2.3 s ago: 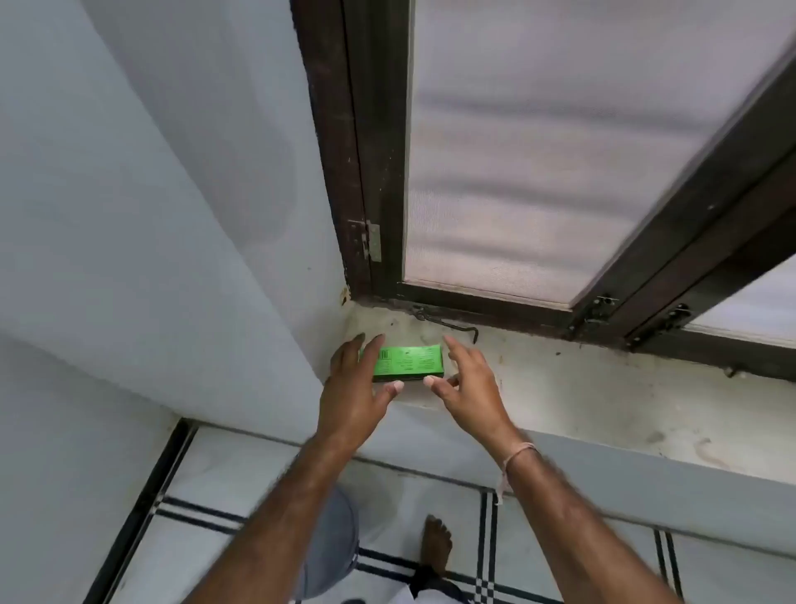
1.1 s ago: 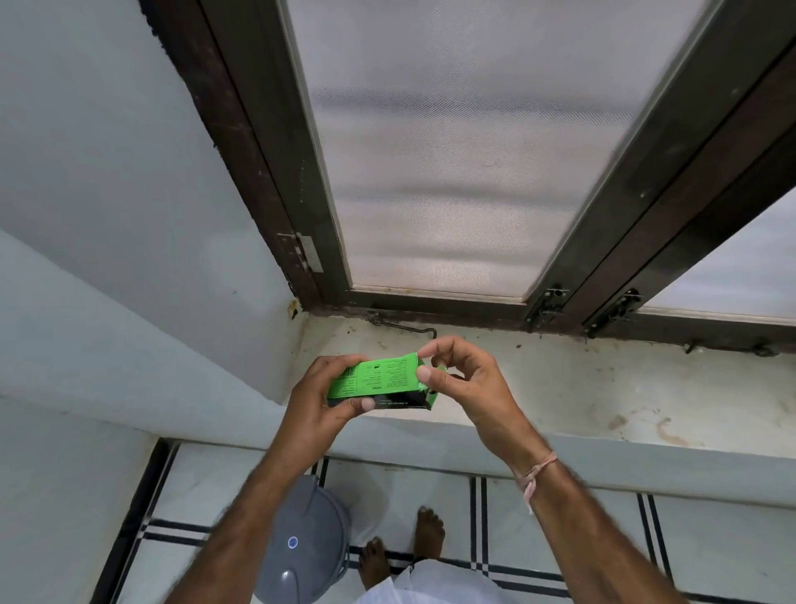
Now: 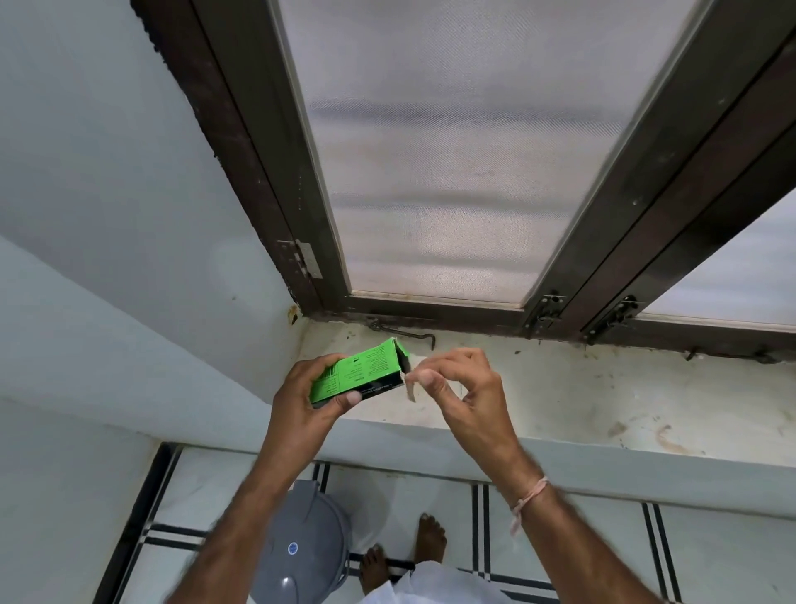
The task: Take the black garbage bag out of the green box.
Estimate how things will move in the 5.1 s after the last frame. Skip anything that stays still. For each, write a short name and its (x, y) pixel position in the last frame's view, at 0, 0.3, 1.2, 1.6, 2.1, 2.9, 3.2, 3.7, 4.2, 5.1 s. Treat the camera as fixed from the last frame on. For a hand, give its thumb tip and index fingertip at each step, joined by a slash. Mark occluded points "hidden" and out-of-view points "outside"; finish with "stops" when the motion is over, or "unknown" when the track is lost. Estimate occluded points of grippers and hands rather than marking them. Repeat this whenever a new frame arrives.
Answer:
green cardboard box: (359, 375) (362, 379) (351, 389) (348, 393) (347, 395) (352, 376) (353, 366) (350, 374) stops
roll of black garbage bags: hidden hidden (392, 382) (393, 388) (394, 391) (447, 365) (452, 361) (415, 365) (394, 428) (291, 555)
left hand: (353, 395)/(344, 358) (362, 401)/(353, 364) (342, 413)/(343, 370) (343, 417)/(344, 375) (343, 421)/(344, 376) (343, 398)/(339, 359) (336, 386)/(344, 349) (355, 405)/(328, 349) (376, 386)/(383, 379) (284, 481)/(326, 482)
right hand: (415, 372)/(413, 380) (397, 390)/(407, 366) (402, 382)/(398, 373) (394, 389)/(396, 392) (404, 391)/(403, 400) (467, 366)/(465, 350) (475, 366)/(472, 351) (434, 369)/(431, 354) (385, 394)/(390, 390) (299, 480)/(320, 492)

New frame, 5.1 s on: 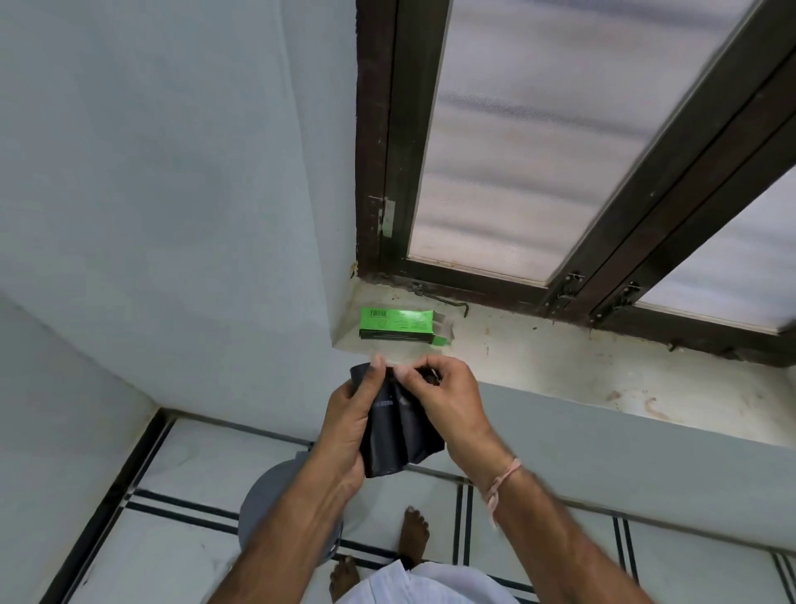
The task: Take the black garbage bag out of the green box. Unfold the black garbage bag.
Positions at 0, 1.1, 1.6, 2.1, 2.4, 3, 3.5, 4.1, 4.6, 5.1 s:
roll of black garbage bags: (377, 420) (337, 432) (332, 428) (327, 424) (331, 425) (331, 423) (341, 425) (347, 420) (343, 401) (318, 409)
single black garbage bag: (417, 417) (384, 417) (382, 402) (380, 399) (381, 407) (384, 401) (390, 410) (391, 414) (399, 398) (446, 383)
left hand: (383, 356)/(402, 376) (346, 375)/(368, 387) (340, 375)/(364, 382) (329, 366)/(362, 380) (332, 366)/(363, 381) (332, 367)/(365, 381) (337, 365)/(370, 383) (343, 362)/(379, 383) (331, 350)/(357, 368) (309, 362)/(331, 375)
right hand: (390, 362)/(400, 379) (378, 358)/(369, 377) (393, 356)/(375, 373) (388, 366)/(380, 374) (350, 371)/(359, 395) (385, 356)/(368, 379) (364, 377)/(373, 399) (374, 375)/(366, 391) (403, 352)/(394, 372) (440, 338)/(431, 352)

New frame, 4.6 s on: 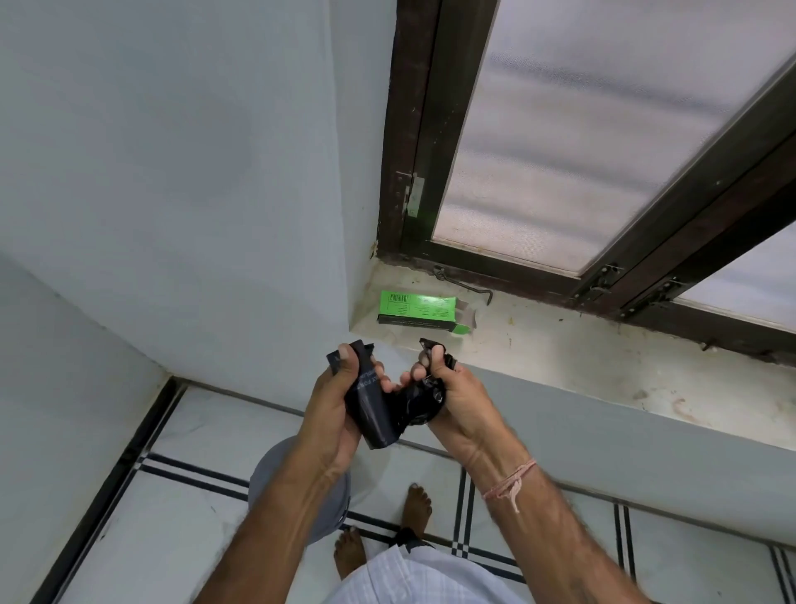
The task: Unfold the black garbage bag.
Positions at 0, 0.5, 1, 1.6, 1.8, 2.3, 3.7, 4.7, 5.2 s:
green cardboard box: (417, 310) (417, 310) (417, 310) (417, 310) (420, 307) (440, 307) (445, 317) (457, 327) (452, 325)
roll of black garbage bags: (366, 396) (338, 402) (402, 381) (509, 318) (508, 313) (504, 302) hidden hidden hidden
single black garbage bag: (423, 394) (474, 381) (455, 445) (539, 362) (540, 353) (539, 333) (531, 340) (530, 336) (510, 342)
left hand: (356, 342)/(380, 360) (330, 353)/(351, 366) (366, 342)/(386, 342) (437, 323)/(410, 280) (421, 326)/(414, 294) (446, 323)/(435, 291) (454, 334)/(433, 306) (460, 347)/(443, 311) (455, 343)/(439, 312)
right hand: (428, 345)/(419, 366) (470, 332)/(459, 347) (413, 388)/(413, 367) (527, 319)/(520, 312) (527, 312)/(519, 304) (515, 295)/(507, 289) (513, 291)/(506, 287) (494, 306)/(496, 315) (486, 318)/(486, 307)

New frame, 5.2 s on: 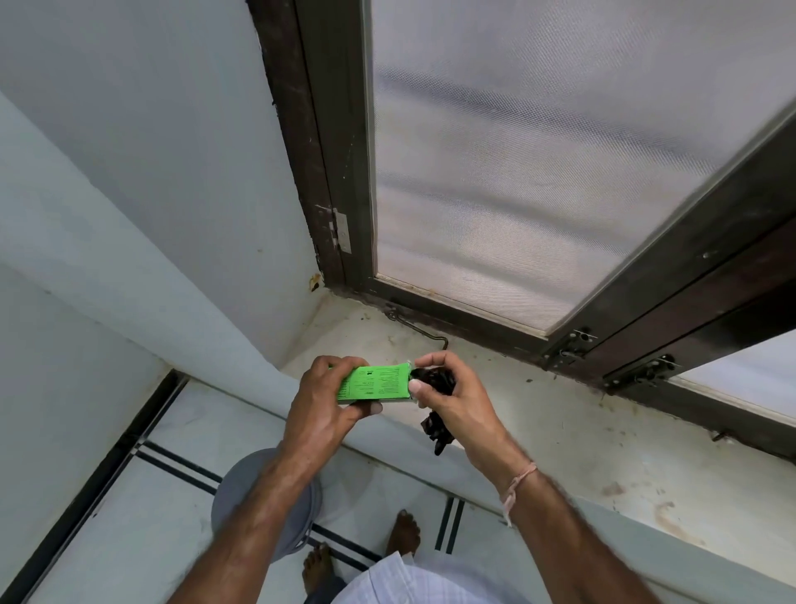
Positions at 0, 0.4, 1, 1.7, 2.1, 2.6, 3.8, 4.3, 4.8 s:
green cardboard box: (374, 384) (367, 367) (359, 366) stops
single black garbage bag: (437, 413) (431, 409) (387, 435) (106, 561) outside outside outside outside outside
left hand: (380, 404)/(367, 364) (368, 387)/(357, 348) (380, 402)/(381, 414) (56, 516)/(102, 513) outside outside outside outside outside
right hand: (413, 380)/(416, 367) (410, 374)/(407, 363) (404, 380)/(373, 395) (134, 515)/(135, 529) outside outside outside outside outside

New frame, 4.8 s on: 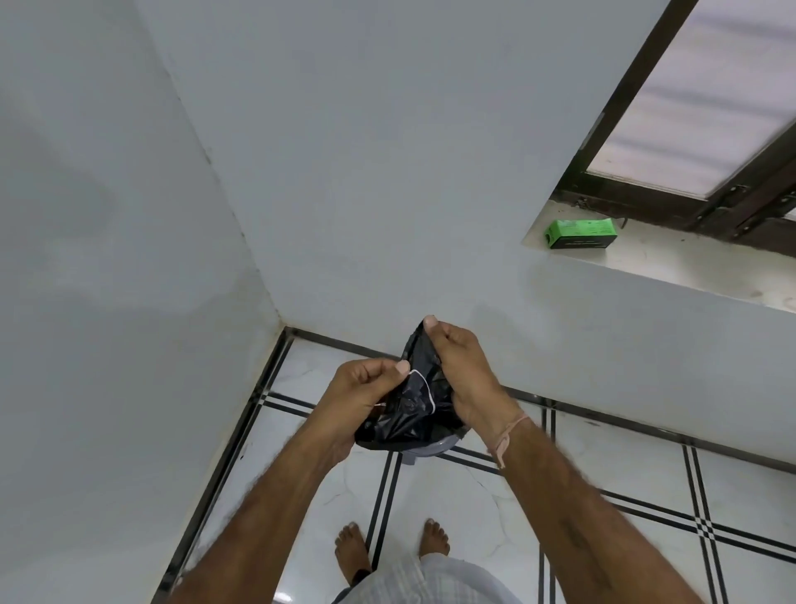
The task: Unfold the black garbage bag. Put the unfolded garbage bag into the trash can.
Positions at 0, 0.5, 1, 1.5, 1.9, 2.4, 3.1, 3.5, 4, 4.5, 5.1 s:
single black garbage bag: (413, 399) (407, 399) (420, 377) (412, 377) (401, 399) (411, 396) (417, 393) (394, 381) (397, 320) (403, 305) (391, 384)
left hand: (409, 363)/(415, 382) (396, 358)/(415, 370) (396, 374)/(412, 380) (355, 373)/(380, 375) (354, 347)/(372, 365) (349, 365)/(380, 385) (364, 402)/(366, 399) (305, 352)/(316, 356) (354, 289)/(350, 273) (370, 305)/(361, 297) (333, 351)/(349, 355)
right hand: (424, 317)/(421, 345) (402, 366)/(404, 374) (409, 366)/(407, 373) (451, 361)/(436, 362) (429, 359)/(420, 386) (467, 336)/(456, 342) (477, 337)/(466, 324) (463, 367)/(459, 352) (424, 256)/(421, 265) (441, 278)/(429, 304) (458, 338)/(432, 353)

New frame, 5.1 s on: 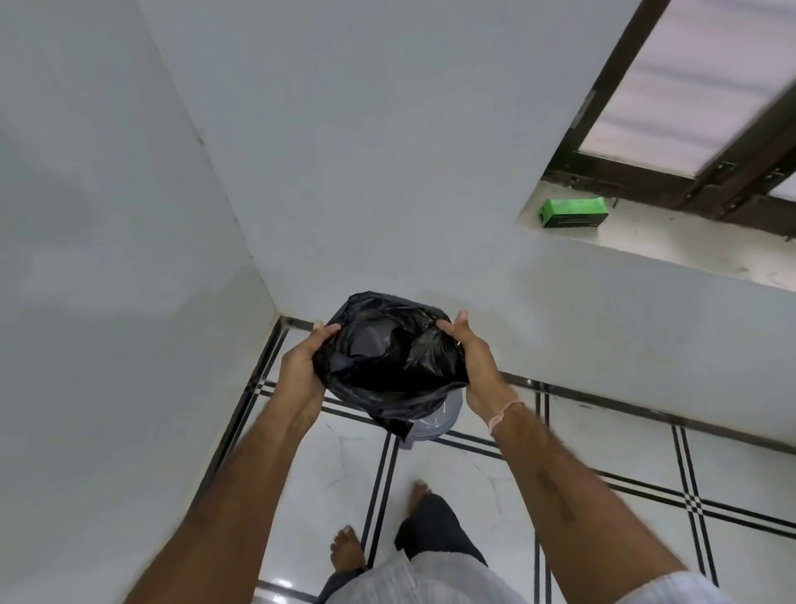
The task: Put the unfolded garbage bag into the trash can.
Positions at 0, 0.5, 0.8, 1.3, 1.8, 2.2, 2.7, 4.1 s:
single black garbage bag: (391, 355) (376, 350) (381, 348) (401, 346) (416, 367) (410, 386) (417, 385) (414, 393)
left hand: (332, 322)/(348, 327) (314, 316)/(333, 315) (321, 314)/(342, 313) (346, 314)/(361, 318) (369, 351)/(386, 354) (379, 369)/(385, 369) (405, 363)/(397, 358) (383, 359)/(386, 367)
right hand: (455, 308)/(430, 325) (435, 307)/(410, 322) (432, 302)/(416, 317) (454, 317)/(435, 327) (460, 343)/(443, 348) (442, 364)/(434, 373) (436, 370)/(433, 368) (456, 365)/(446, 369)

